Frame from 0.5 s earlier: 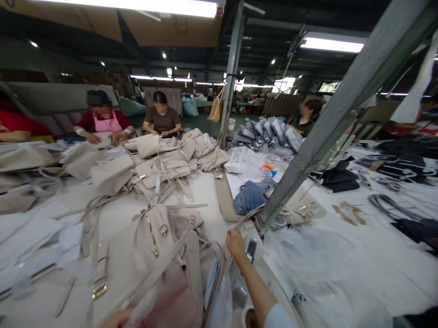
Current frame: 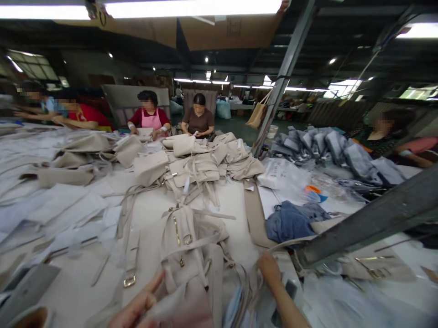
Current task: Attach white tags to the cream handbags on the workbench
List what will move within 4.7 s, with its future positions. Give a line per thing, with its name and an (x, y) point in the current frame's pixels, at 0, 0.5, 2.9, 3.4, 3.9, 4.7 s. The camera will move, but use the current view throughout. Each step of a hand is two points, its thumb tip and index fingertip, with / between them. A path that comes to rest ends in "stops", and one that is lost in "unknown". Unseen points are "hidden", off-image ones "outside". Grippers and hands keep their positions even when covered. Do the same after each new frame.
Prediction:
cream handbag with gold zippers and clasp strap: (177, 255) (166, 263) hidden hidden (134, 299) (134, 314)
translucent plastic wrapping strip: hidden (162, 302) hidden hidden outside outside

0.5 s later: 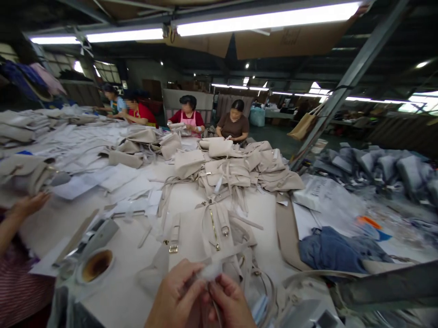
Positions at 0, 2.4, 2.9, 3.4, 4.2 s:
cream handbag with gold zippers and clasp strap: (205, 244) hidden hidden (175, 264) (173, 276)
translucent plastic wrapping strip: (214, 269) hidden hidden outside outside

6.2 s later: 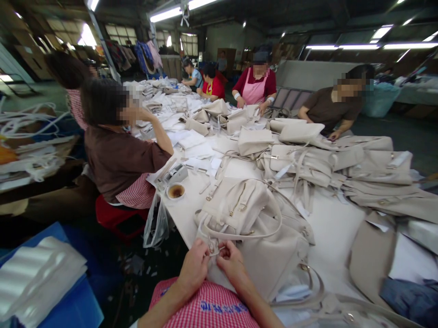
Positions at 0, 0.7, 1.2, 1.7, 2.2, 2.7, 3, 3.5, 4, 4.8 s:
cream handbag with gold zippers and clasp strap: (227, 217) (228, 218) (232, 217) (234, 192) (229, 194) (226, 195) (230, 195) (228, 194) stops
large plain cream handbag: (274, 251) (274, 251) (274, 251) (279, 228) (275, 233) stops
left hand: (206, 259)/(209, 261) (211, 250)/(208, 251) (225, 244)/(218, 244) (227, 209)/(222, 208) (212, 224)/(212, 222) (211, 225)/(211, 224) (216, 228)/(217, 227) (219, 226)/(218, 225) (213, 225)/(213, 225) (205, 225)/(205, 224)
right hand: (218, 260)/(220, 250) (211, 285)/(218, 279) (217, 286)/(218, 280) (247, 240)/(258, 226) outside outside (306, 322)/(297, 326) (301, 322)/outside outside outside

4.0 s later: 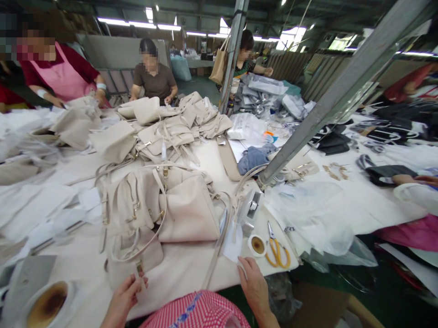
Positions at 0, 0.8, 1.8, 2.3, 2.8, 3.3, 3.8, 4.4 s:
white tissue paper sheet: (233, 243) (233, 243) (234, 246) (227, 258) (182, 298) (162, 300) (151, 301) (133, 301)
left hand: (141, 279)/(143, 276) (135, 290)/(135, 288) (209, 277)/(216, 274) (229, 270)/(231, 267) (180, 286)/(181, 283) (139, 291)/(140, 287) (133, 296)/(128, 304) (114, 303)/(116, 306)
right hand: (241, 267)/(238, 261) (258, 251)/(254, 246) (233, 255)/(234, 262) (238, 268)/(233, 262) (199, 277)/(198, 266) (163, 282)/(167, 279) (143, 288)/(146, 289) (121, 299)/(127, 292)

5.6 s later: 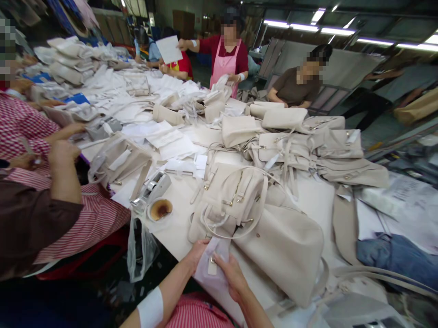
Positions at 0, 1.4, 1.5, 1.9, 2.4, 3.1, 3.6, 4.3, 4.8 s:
white tissue paper sheet: (214, 262) (225, 263) (225, 262) (225, 261) (217, 260) (206, 264) (211, 248) (207, 261) (206, 255)

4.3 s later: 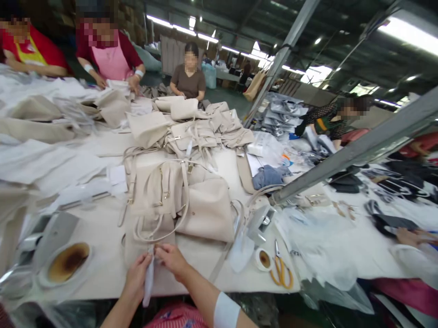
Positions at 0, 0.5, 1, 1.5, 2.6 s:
left hand: (153, 255)/(153, 254) (155, 256)/(154, 253) (155, 254)/(153, 253) (147, 259)/(152, 259) (145, 262)/(148, 262)
right hand: (153, 250)/(154, 252) (272, 231)/(268, 237) unknown

